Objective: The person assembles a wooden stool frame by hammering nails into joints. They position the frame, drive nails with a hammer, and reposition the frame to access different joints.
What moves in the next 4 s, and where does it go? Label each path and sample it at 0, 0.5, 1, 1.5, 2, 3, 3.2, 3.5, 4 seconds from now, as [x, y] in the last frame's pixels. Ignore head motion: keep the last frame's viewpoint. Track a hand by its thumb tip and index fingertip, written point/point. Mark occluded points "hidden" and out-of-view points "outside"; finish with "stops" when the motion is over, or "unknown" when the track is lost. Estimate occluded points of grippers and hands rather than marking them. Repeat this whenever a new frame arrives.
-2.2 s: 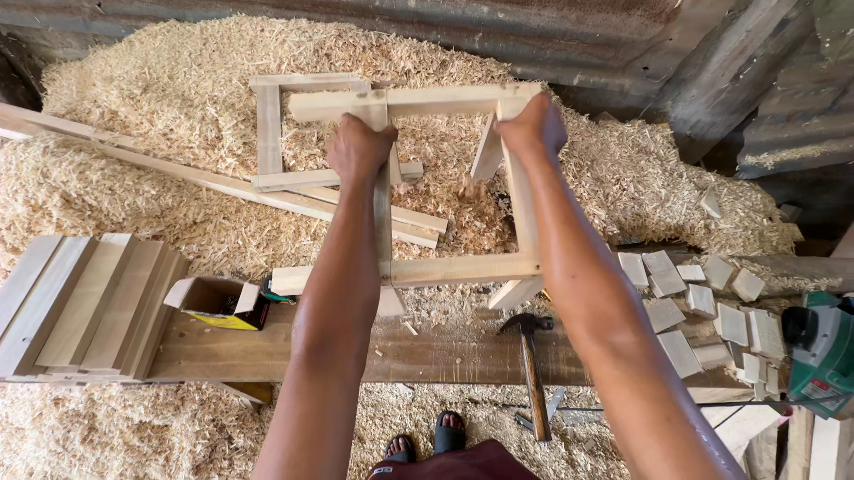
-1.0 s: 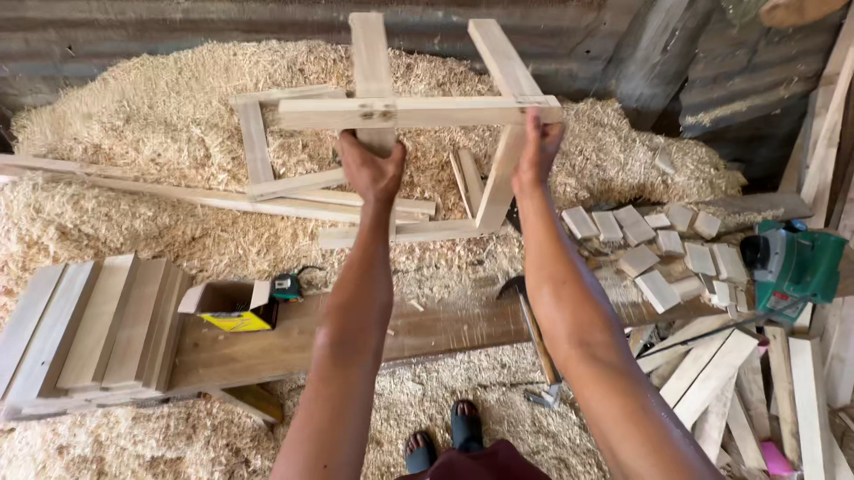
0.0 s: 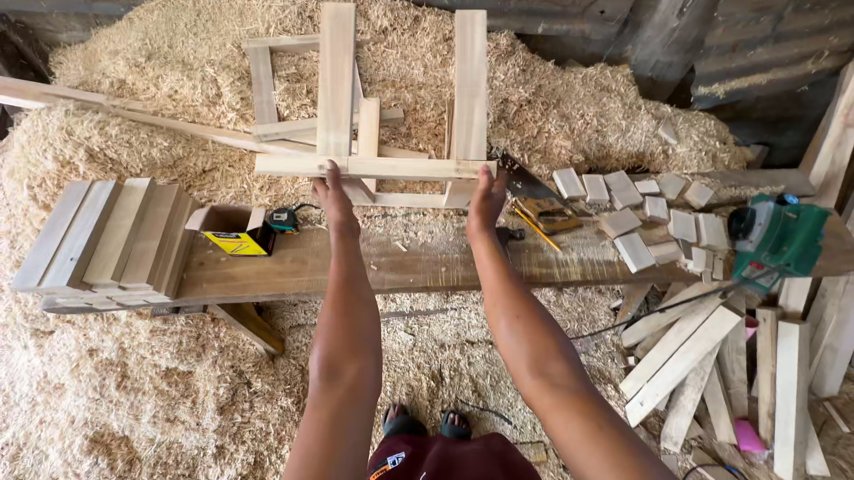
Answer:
wooden frame with four upright posts: [400, 160] [398, 200] [409, 224] [412, 226] [413, 220] [415, 213] [415, 208] stops
left hand: [332, 151]/[306, 162] [330, 202]/[334, 207] [347, 272]/[350, 272] [355, 280]/[358, 276] [358, 278]/[370, 285] [363, 265]/[374, 282] [366, 261]/[373, 279] [374, 256]/[382, 262] [423, 267]/[410, 272]
right hand: [489, 150]/[485, 151] [494, 199]/[494, 193] [481, 273]/[495, 263] [483, 276]/[486, 270] [483, 271]/[481, 266] [484, 252]/[484, 260] [470, 256]/[470, 257] [434, 256]/[432, 255] [419, 243]/[414, 246]

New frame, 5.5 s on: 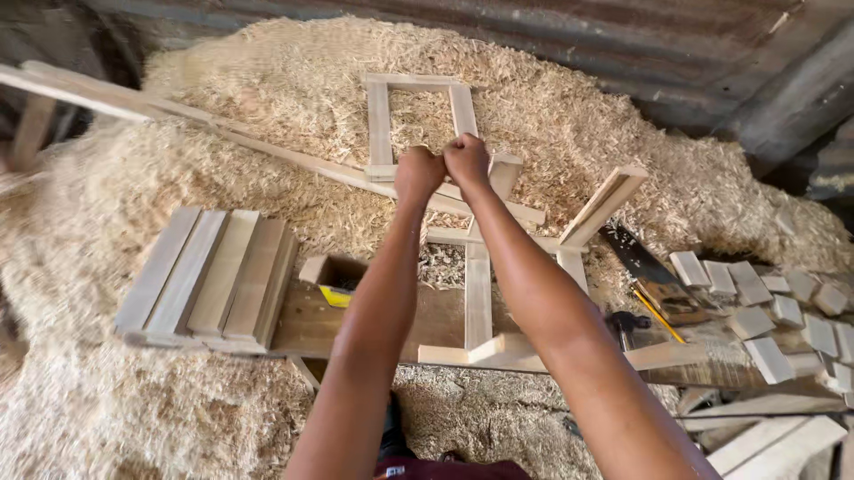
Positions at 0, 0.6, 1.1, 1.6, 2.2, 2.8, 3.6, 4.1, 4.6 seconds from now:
flat wooden side frame: [420, 123] [420, 123] [420, 123] [420, 123] [421, 135] [421, 139] [462, 115] [482, 99] [520, 169]
left hand: [446, 155]/[437, 165] [424, 145]/[416, 148] [428, 139]/[426, 136] [434, 129]/[432, 111] [408, 141]/[403, 121] [394, 135]/[357, 120] [424, 90]/[399, 100] [435, 61]/[393, 73] [443, 126]/[418, 151]
right hand: [442, 135]/[443, 138] [425, 132]/[432, 136] [440, 175]/[457, 187] [450, 196]/[466, 206] [460, 155]/[487, 145] [461, 161]/[484, 155] [510, 108]/[537, 95] [535, 87]/[567, 71] [557, 139]/[584, 117]

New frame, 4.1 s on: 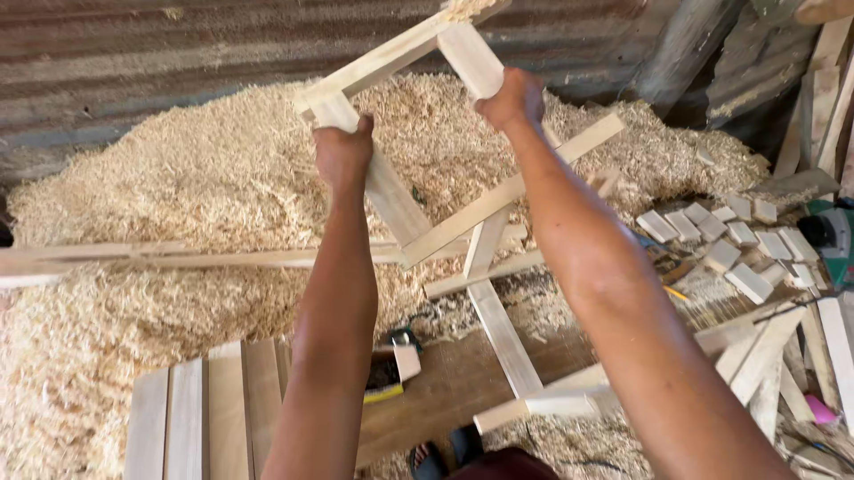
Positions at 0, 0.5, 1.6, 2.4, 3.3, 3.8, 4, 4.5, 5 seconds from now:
flat wooden side frame: [440, 140] [502, 196] [569, 259] [559, 260] [572, 255] [575, 263] [578, 262] [589, 261] [601, 271]
left hand: [371, 112]/[328, 134] [402, 173]/[382, 203] [477, 278]/[452, 291] [489, 327]/[488, 353] [556, 297]/[524, 299] [541, 214]/[538, 169] [535, 211]/[542, 160] [532, 207]/[538, 177] [543, 206]/[547, 171]
right hand: [474, 108]/[497, 85] [512, 150]/[528, 122] [544, 197]/[534, 146] [514, 217]/[492, 171] [537, 210]/[520, 167] [532, 216]/[526, 188] [536, 211]/[532, 191] [586, 281]/[601, 261] [584, 304]/[584, 301]

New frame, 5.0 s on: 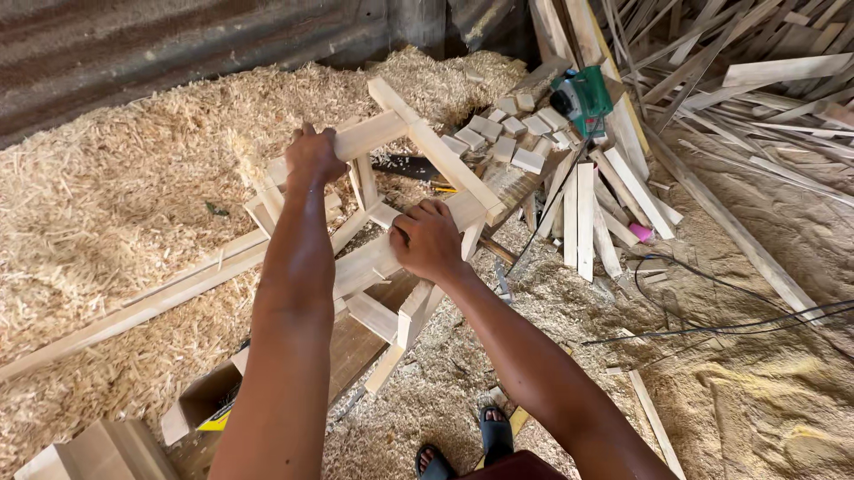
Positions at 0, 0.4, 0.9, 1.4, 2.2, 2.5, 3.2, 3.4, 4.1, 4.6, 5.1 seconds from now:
wooden frame with four upright posts: [387, 273] [387, 273] [387, 273] [387, 273] [387, 273] [387, 273] [387, 273] [387, 273] [392, 257] [375, 259] [398, 261]
flat wooden side frame: [374, 197] [362, 187] [342, 191] [337, 204] [341, 208] [337, 208] [342, 194] [338, 191] [328, 183] [310, 184] [323, 188]
left hand: [342, 167]/[332, 135] [325, 178]/[294, 156] [302, 204]/[269, 215] [308, 230]/[283, 250] [316, 230]/[278, 265] [332, 245]/[259, 263] [388, 280]/[318, 234] [380, 304]/[313, 237] [362, 282]/[308, 234] [326, 301]/[268, 239] [320, 307]/[283, 242]
right hand: [396, 232]/[397, 230] [421, 202]/[415, 204] [390, 171]/[393, 168] [373, 172]/[371, 116] [369, 169]/[364, 119] [388, 185]/[383, 145] [436, 223]/[416, 159] [430, 216]/[417, 149] [426, 260]/[442, 218] [407, 247]/[422, 240] [429, 198]/[413, 169]

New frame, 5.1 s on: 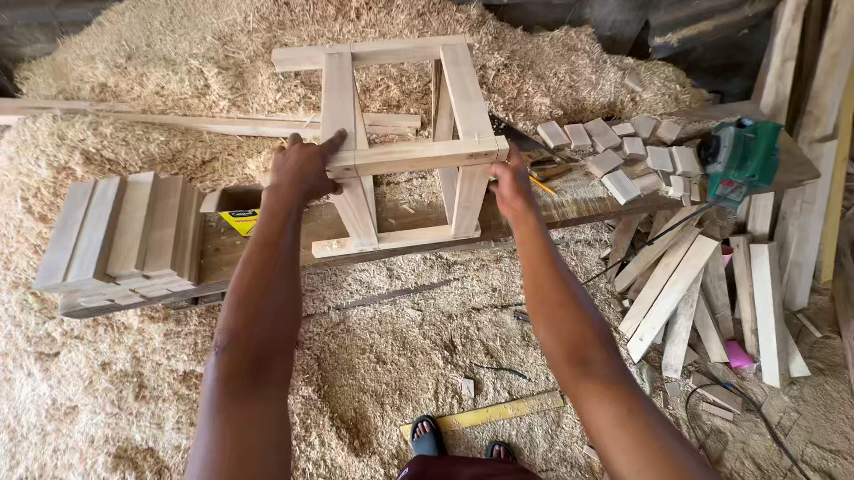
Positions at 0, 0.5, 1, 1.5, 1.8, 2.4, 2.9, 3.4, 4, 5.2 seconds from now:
claw hammer: [519, 228] [519, 228] [519, 228] [519, 228] [519, 228] [519, 228] [519, 228] [519, 228] [519, 228] [501, 209]
small metal nail: hidden hidden hidden hidden hidden [456, 129] [464, 128] [476, 134] [477, 151] [475, 155]
left hand: [342, 197]/[344, 131] [353, 187]/[350, 131] [344, 185]/[346, 137] [440, 108]/[434, 92] [440, 108]/[449, 109] [453, 108]/[451, 99] [444, 107]/[457, 96] [470, 134]/[473, 131] [477, 145]/[478, 138] [475, 150]/[475, 142]
right hand: [476, 159]/[483, 129] [492, 120]/[478, 120] [490, 131]/[476, 125] [478, 129]/[472, 123] [477, 138]/[475, 110] [461, 132]/[468, 134] [467, 135]/[472, 142] [476, 128]/[478, 129] [496, 150]/[494, 156] [497, 237]/[513, 217]

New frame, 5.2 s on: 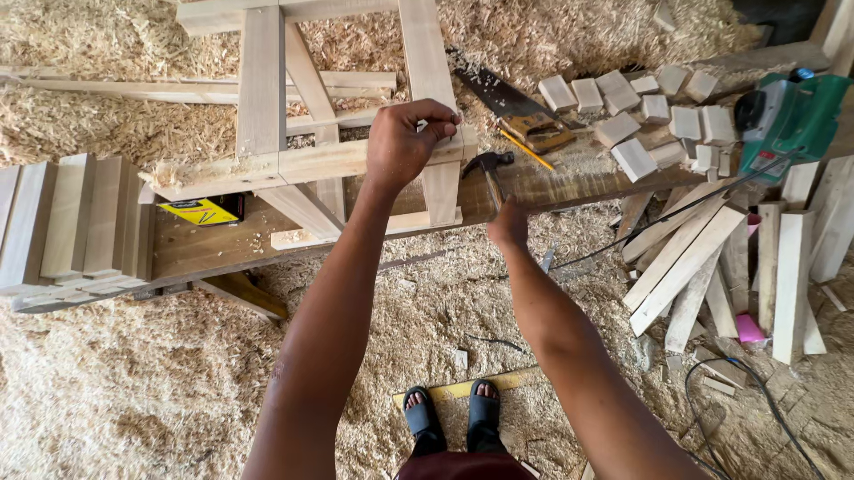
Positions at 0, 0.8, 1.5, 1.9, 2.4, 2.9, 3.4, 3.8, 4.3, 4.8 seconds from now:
flat wooden side frame: [340, 83] [340, 83] [340, 83] [340, 83] [370, 158] [369, 156] [363, 104] [356, 73] [353, 78] [349, 78]
claw hammer: [494, 184] [544, 179] [523, 192] [532, 187] [501, 149] [487, 127] [506, 104] [507, 96] [496, 118] [496, 113]
left hand: [452, 126]/[452, 116] [455, 115]/[454, 110] [461, 114]/[466, 108] [450, 121]/[450, 121] [390, 140]/[386, 138] [397, 143]/[398, 153] [389, 116]/[392, 120] [387, 93]/[382, 107] [388, 106]/[384, 111] [378, 107]/[377, 125]
right hand: [489, 216]/[508, 192] [549, 158]/[562, 89] [560, 143]/[589, 35] [537, 185]/[551, 122] [469, 129]/[465, 143] [467, 134]/[462, 136] [487, 110]/[495, 109] [485, 102]/[496, 94] [478, 113]/[493, 102] [468, 122]/[485, 107]

